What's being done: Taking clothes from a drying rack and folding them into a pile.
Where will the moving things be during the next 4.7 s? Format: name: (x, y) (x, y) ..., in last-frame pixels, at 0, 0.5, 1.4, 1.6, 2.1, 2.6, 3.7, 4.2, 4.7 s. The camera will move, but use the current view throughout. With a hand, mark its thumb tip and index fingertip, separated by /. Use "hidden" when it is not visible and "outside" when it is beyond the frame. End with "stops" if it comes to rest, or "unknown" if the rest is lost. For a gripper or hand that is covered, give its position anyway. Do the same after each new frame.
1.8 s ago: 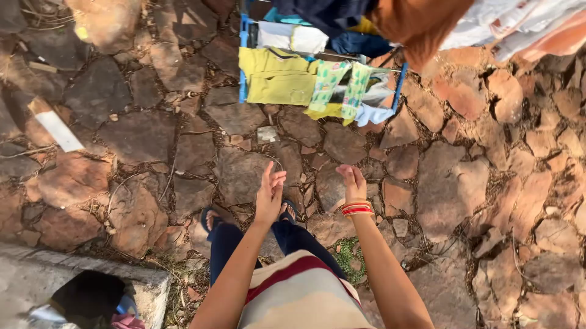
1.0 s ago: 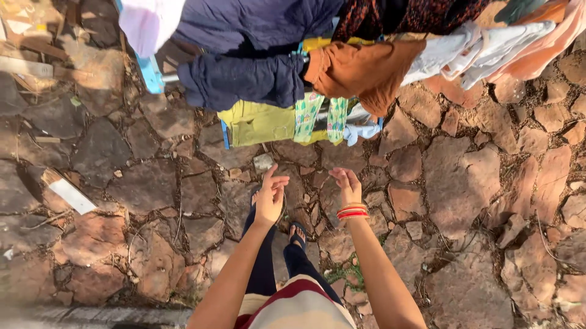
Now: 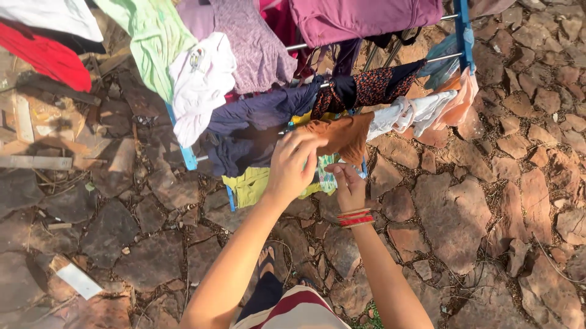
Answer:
pale lilac baby garment: (201, 84) (201, 84) (246, 96) (158, 120) (208, 172) stops
light green baby garment: (151, 38) (151, 38) (151, 38) (151, 38) (151, 38) (112, 59) (183, 98) stops
mauve garment: (366, 18) (355, 45) (351, 59) (351, 59) (351, 59) (351, 59) (351, 59) (351, 59) hidden
left hand: (313, 149)/(322, 140) (336, 62)/(320, 59) (231, 123)/(225, 96) (157, 138)/(147, 124) (161, 196)/(172, 217) (129, 207)/(133, 189) (239, 205)/(242, 197) (304, 199)/(311, 193) (369, 122)/(368, 103)
right hand: (337, 167)/(329, 168) (353, 147)/(344, 150) (307, 164)/(306, 160) (292, 163)/(289, 158) (220, 128)/(217, 126) (109, 126)/(95, 102) (296, 178)/(293, 177) (383, 181)/(376, 174) (429, 177)/(422, 172)

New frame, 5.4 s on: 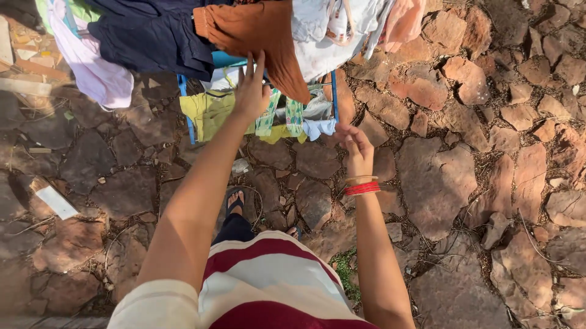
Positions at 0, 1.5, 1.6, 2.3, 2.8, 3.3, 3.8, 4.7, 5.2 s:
rust-brown baby pants: (256, 37) (220, 71) (228, 77) (220, 219) (228, 280) (198, 281) (214, 252) (188, 261) (234, 236)
left hand: (265, 86)/(262, 52) (237, 151)/(231, 129) (235, 150)/(232, 136) (188, 210)/(191, 197) (208, 281)/(209, 273) (189, 286)/(182, 280) (224, 269)/(217, 256) (216, 292)/(200, 268) (236, 279)/(237, 290)
right hand: (349, 135)/(342, 126) (250, 135)/(244, 119) (241, 154)/(241, 140) (249, 175)/(240, 169) (237, 246)/(230, 245) (224, 247)/(216, 240) (251, 237)/(243, 227) (215, 268)/(205, 243) (239, 247)/(231, 240)

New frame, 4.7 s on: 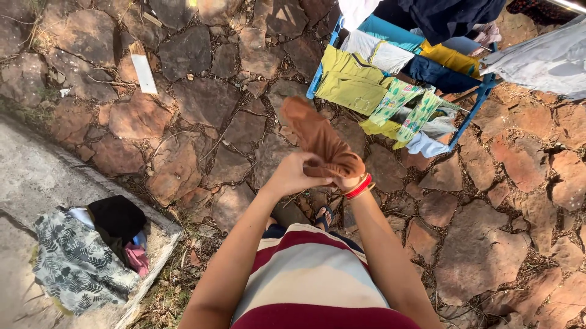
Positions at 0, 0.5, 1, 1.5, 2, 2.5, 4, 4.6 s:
rust-brown baby pants: (322, 142) (351, 146) (357, 170) (288, 153) (314, 143) (362, 154) (347, 142) (281, 168)
left hand: (328, 179)/(321, 154) (340, 179)/(332, 189) (354, 210)/(354, 207) (244, 130)/(248, 138) (307, 153)/(287, 146) (277, 131)/(296, 121) (355, 209)/(337, 216) (248, 143)/(261, 151)
right hand: (330, 161)/(326, 138) (330, 161)/(322, 153) (324, 164)/(315, 160) (338, 144)/(325, 146) (354, 142)/(341, 145) (449, 157)/(442, 158) (311, 150)/(302, 141) (287, 173)/(284, 177)

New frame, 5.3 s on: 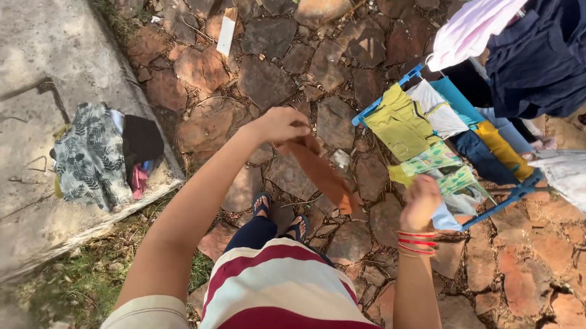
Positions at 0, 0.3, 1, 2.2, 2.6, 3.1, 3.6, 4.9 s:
rust-brown baby pants: (320, 172) (267, 158) (247, 130) (71, 175) (108, 206) (130, 238) stops
white printed baby garment: (564, 178) (564, 178) (564, 178) (564, 178) (564, 178) (564, 178) (564, 178) outside
left hand: (308, 126)/(304, 125) (283, 153)/(275, 149) (170, 117)/(172, 116) outside (97, 254)/(58, 243) (155, 172)/(152, 154) (379, 165)/(393, 162) outside
right hand: (421, 183)/(417, 186) (290, 166)/(290, 153) (264, 141)/(254, 131) (7, 161)/outside (114, 202)/(94, 197) (182, 155)/(177, 145) (457, 177)/(457, 169) (569, 293)/(564, 281)

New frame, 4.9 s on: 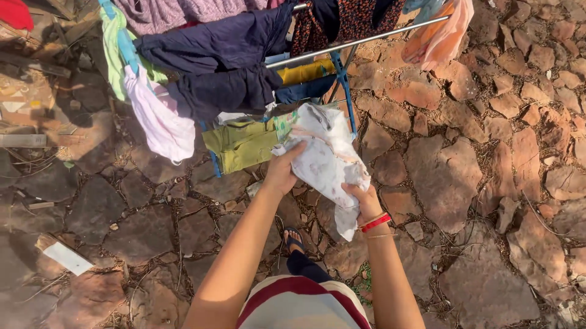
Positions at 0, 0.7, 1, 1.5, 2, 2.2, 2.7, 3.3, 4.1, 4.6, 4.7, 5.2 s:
white printed baby garment: (325, 163) (182, 280) (160, 328) outside outside outside outside outside outside outside outside outside
left hand: (296, 143)/(300, 135) (228, 237)/(234, 236) (183, 276)/(191, 269) (153, 326)/(166, 321) outside/(167, 325) outside/(122, 324) outside/(136, 323) outside/(144, 318) (162, 313)/(151, 309) (161, 305)/(159, 307) (164, 308)/(155, 306) (171, 317)/(159, 306)
right hand: (347, 183)/(345, 173) (229, 245)/(228, 243) (210, 254)/(211, 254) (192, 298)/(192, 271) (184, 259)/(183, 259) (192, 296)/(191, 288) (172, 287)/(171, 279) (177, 288)/(184, 278) (189, 284)/(191, 264) (175, 303)/(184, 295) (185, 282)/(194, 279) (195, 268)/(194, 256)

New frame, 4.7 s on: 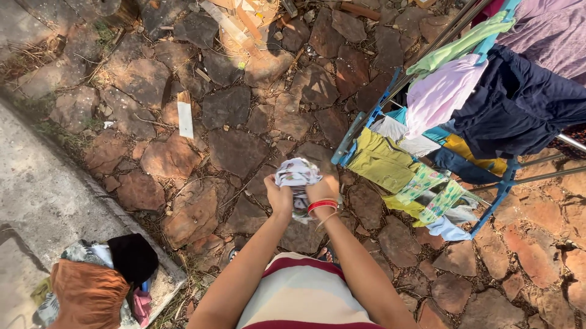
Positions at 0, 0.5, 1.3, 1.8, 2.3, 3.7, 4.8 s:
white printed baby garment: (299, 180) (312, 184) (306, 192) (306, 198) (316, 179) (315, 178) (295, 178)
left hand: (289, 181)/(280, 175) (311, 188)/(302, 176) (302, 174)/(301, 166) (307, 170)/(308, 173) (307, 179)/(296, 173) (278, 175)/(290, 172) (278, 171)/(285, 165)
right hand: (310, 179)/(315, 183) (326, 176)/(327, 169) (317, 188)/(317, 181) (314, 195)/(301, 198) (318, 176)/(308, 170) (358, 167)/(343, 158) (321, 166)/(316, 162)

